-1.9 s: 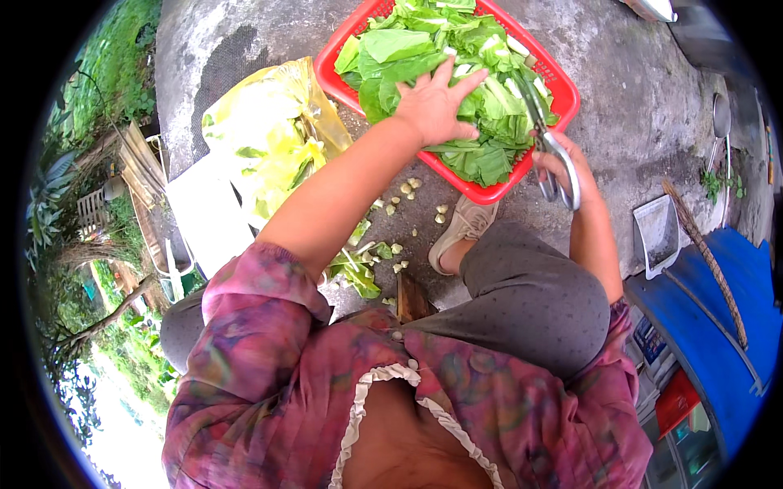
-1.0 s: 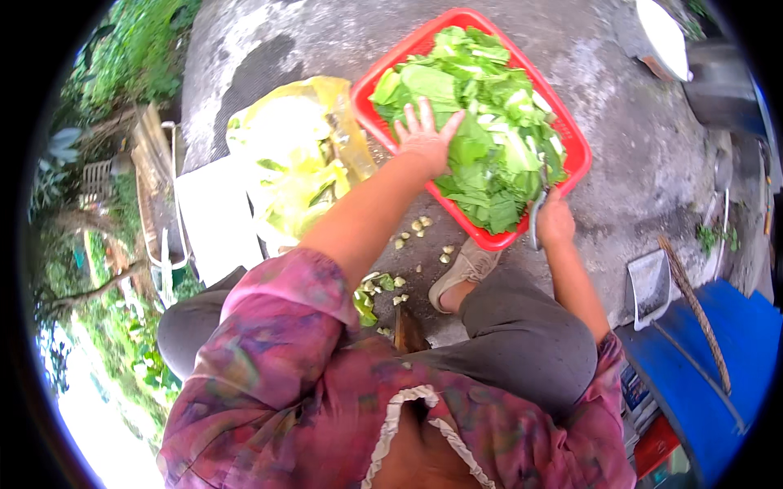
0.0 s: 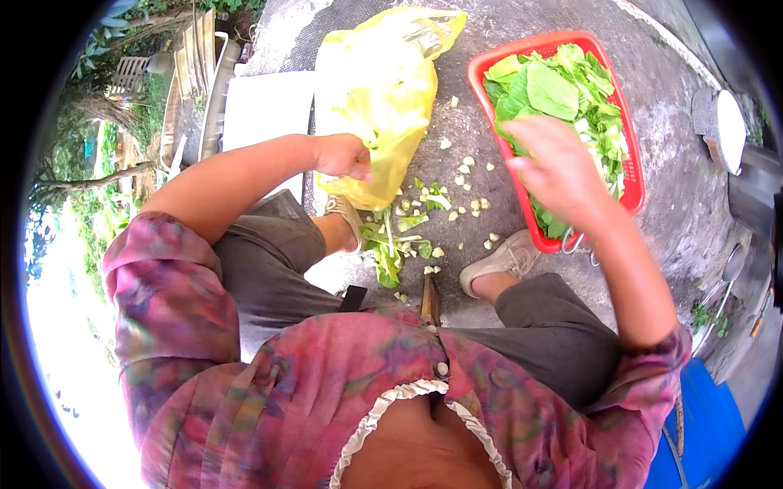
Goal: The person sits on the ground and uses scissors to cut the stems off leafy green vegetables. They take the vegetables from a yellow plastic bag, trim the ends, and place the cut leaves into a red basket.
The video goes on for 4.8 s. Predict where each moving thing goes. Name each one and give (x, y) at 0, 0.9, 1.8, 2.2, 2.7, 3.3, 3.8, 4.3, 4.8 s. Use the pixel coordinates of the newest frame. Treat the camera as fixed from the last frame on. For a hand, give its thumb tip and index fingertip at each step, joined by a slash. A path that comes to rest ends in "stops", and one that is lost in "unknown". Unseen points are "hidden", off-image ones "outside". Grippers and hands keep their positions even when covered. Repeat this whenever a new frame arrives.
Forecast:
yellow plastic bag: (377, 108) (371, 110) (370, 111) (374, 110) (367, 107) (344, 95) stops
bunch of leafy greens: hidden hidden hidden hidden (379, 134) (365, 106) (353, 121) (349, 110) (354, 122)
left hand: (367, 180)/(363, 168) (357, 147)/(355, 143) (337, 158)/(363, 146) (340, 160)/(359, 141) (375, 138)/(384, 120) (364, 122)/(369, 116) (336, 132)/(352, 118) (343, 118)/(352, 104) (342, 139)/(355, 127)
right hand: (517, 161)/(507, 127) (396, 149)/(397, 140) (400, 97)/(388, 78) (430, 137)/(436, 135) (387, 146)/(393, 142) (375, 111)/(370, 111) (372, 146)/(371, 143) (377, 132)/(373, 131) (403, 157)/(404, 156)

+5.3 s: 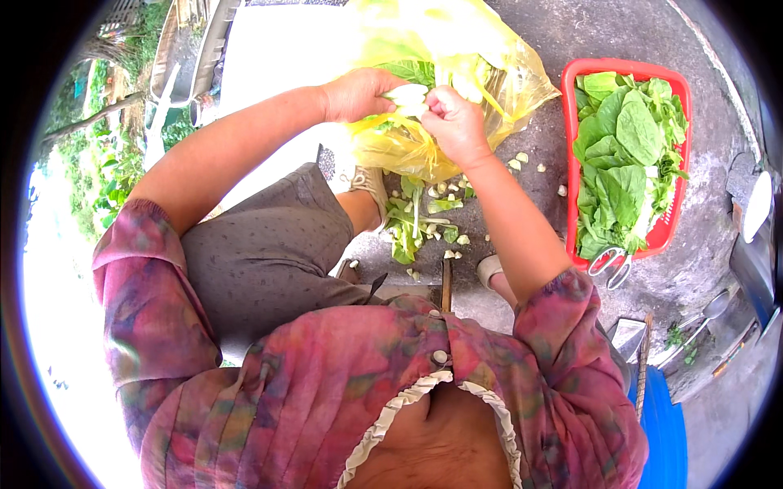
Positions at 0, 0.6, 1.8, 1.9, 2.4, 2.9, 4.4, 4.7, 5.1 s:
bunch of leafy greens: (409, 93) (401, 87) (404, 64) (407, 57) (422, 51) (596, 272) (538, 373) (550, 379) (553, 365)
left hand: (390, 108)/(410, 93) (396, 104)/(409, 86) (406, 77)/(412, 61) (407, 70)/(415, 53) (421, 61)/(443, 31) (683, 286)/(724, 222) (597, 380)/(645, 337) (609, 393)/(652, 339) (608, 371)/(653, 318)
right hand: (424, 113)/(430, 110) (419, 96)/(420, 97) (445, 101)/(449, 93) (461, 96)/(462, 90) (512, 48)/(512, 41) (756, 337)/(762, 294) (610, 357)/(636, 329) (637, 371)/(664, 351) (641, 351)/(660, 338)

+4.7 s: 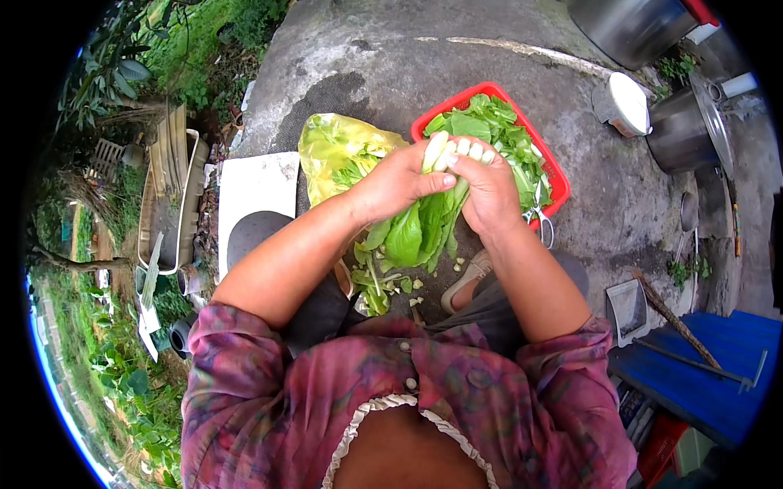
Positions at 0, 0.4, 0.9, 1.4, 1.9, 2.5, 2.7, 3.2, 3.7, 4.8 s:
grey-handled scissors: (538, 213) (538, 213) (538, 213) (538, 213) (538, 213) (534, 214) (536, 214) (562, 230) (479, 251) (451, 257)
bunch of leafy greens: (426, 208) (428, 207) (425, 208) (435, 208) (443, 208) (396, 196) (395, 191) (394, 194) (384, 231) (377, 247)
left hand: (456, 180)/(461, 152) (455, 183)/(451, 146) (446, 197)/(444, 141) (455, 204)/(431, 110) (454, 223)/(461, 192) (405, 207)/(411, 191) (403, 203)/(411, 185) (400, 206)/(409, 187) (388, 248)/(404, 223) (383, 256)/(389, 247)
right hand: (451, 157)/(451, 139) (448, 153)/(446, 140) (428, 166)/(442, 139) (449, 153)/(455, 138) (448, 142)/(441, 140) (532, 222)/(547, 214) (532, 224)/(546, 217) (556, 221)/(566, 220) (475, 263)/(469, 215) (448, 273)/(454, 264)

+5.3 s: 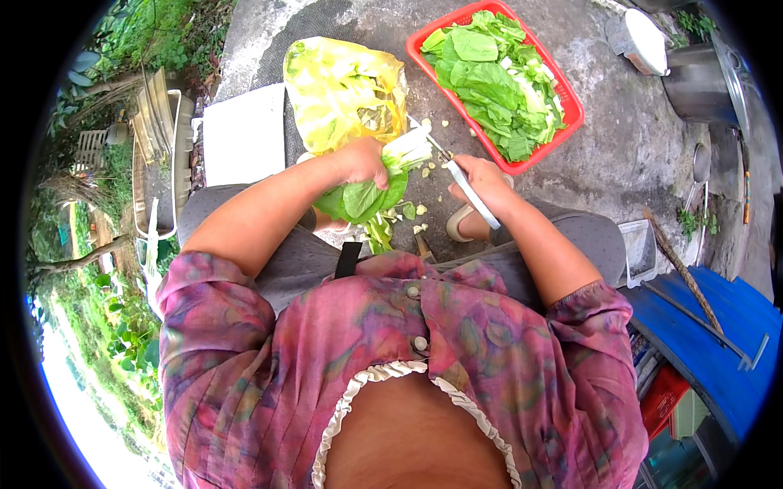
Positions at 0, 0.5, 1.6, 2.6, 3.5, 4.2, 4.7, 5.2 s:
grey-handled scissors: (455, 171) (454, 176) (550, 95) (549, 92) (571, 75) (564, 82) (536, 89) (530, 89)
bunch of leafy greens: (377, 176) (372, 176) (496, 81) (496, 93) (533, 97) (512, 65) (509, 74) (491, 83)
left hand: (384, 187)/(386, 168) (373, 186)/(374, 167) (511, 89)/(508, 87) (514, 92)/(508, 89) (543, 97)/(528, 92) (512, 76)/(510, 75) (514, 77)/(512, 77) (502, 80)/(499, 79)
right hand: (453, 188)/(457, 176) (455, 191)/(459, 188) (544, 114)/(538, 104) (537, 104)/(535, 98) (549, 75)/(552, 69) (551, 86)/(550, 82) (534, 112)/(523, 92) (525, 110)/(520, 100)

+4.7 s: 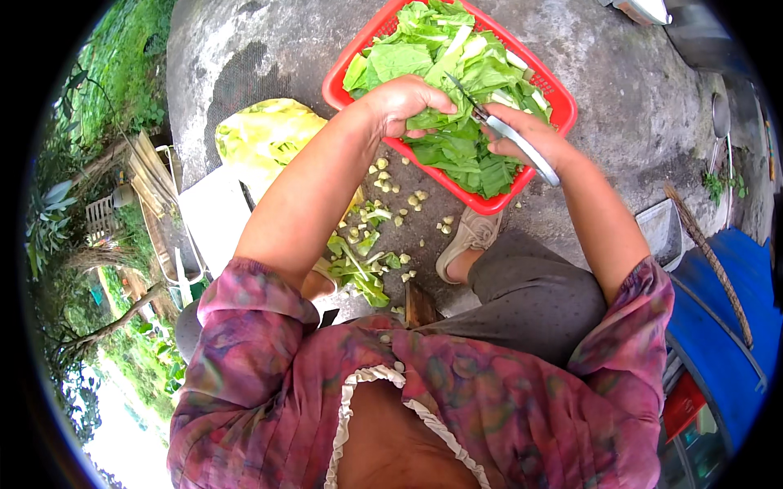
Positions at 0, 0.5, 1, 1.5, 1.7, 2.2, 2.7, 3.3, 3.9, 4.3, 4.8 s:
grey-handled scissors: (489, 120) (484, 118) (518, 116) (543, 126) (540, 120) (536, 144) (515, 149) stops
yellow plastic bag: (269, 143) (269, 143) (269, 143) (269, 143) (269, 143) (269, 143) (272, 172) (256, 178) (267, 165) (269, 164) (248, 174)
bunch of leafy greens: (450, 103) (434, 115) (427, 62) hidden hidden hidden hidden hidden hidden hidden hidden
left hand: (455, 109)/(458, 101) (446, 109)/(445, 103) (423, 88)/(402, 30) (455, 120)/(460, 63) (464, 110)/(461, 45) (346, 183)/(347, 163) (277, 253)/(284, 225) (267, 267)/(271, 247) (253, 196)/(241, 167) (245, 172)/(240, 146) (246, 167)/(239, 138)
right hand: (496, 149)/(477, 119) (485, 144)/(478, 127) (516, 139)/(509, 124) (542, 146)/(531, 132) (539, 139)/(530, 125) (521, 140)/(543, 138) (462, 159)/(465, 148) (316, 128)/(301, 111) (319, 155)/(322, 134) (304, 140)/(304, 121) (262, 122)/(271, 116)

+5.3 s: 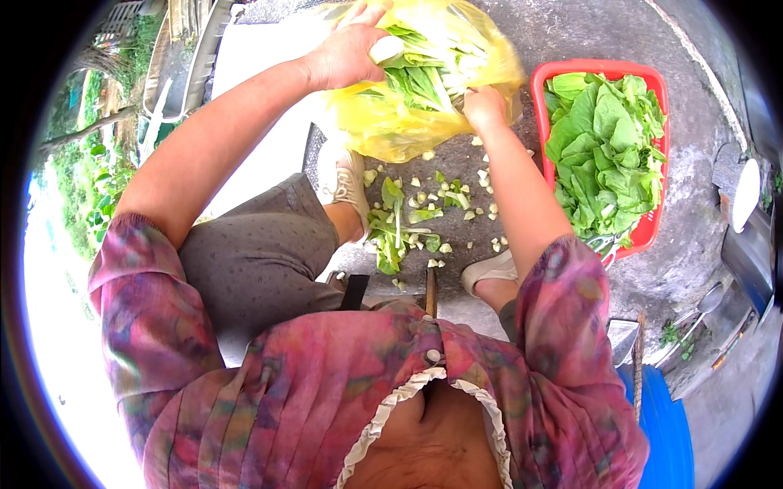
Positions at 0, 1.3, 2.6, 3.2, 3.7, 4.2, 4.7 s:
bunch of leafy greens: (398, 56) (421, 71) (508, 393) (522, 361) (517, 376) (526, 390) (508, 364)
left hand: (379, 69)/(391, 43) (368, 73)/(390, 48) (550, 386)/(609, 377) (573, 356)/(617, 306) (550, 371)/(634, 271) (519, 401)/(641, 266) (522, 368)/(556, 321)
right hand: (457, 82)/(464, 86) (473, 69)/(480, 68) (583, 403)/(616, 394) (592, 366)/(628, 311) (531, 392)/(630, 313) (589, 413)/(663, 364) (597, 373)/(636, 292)

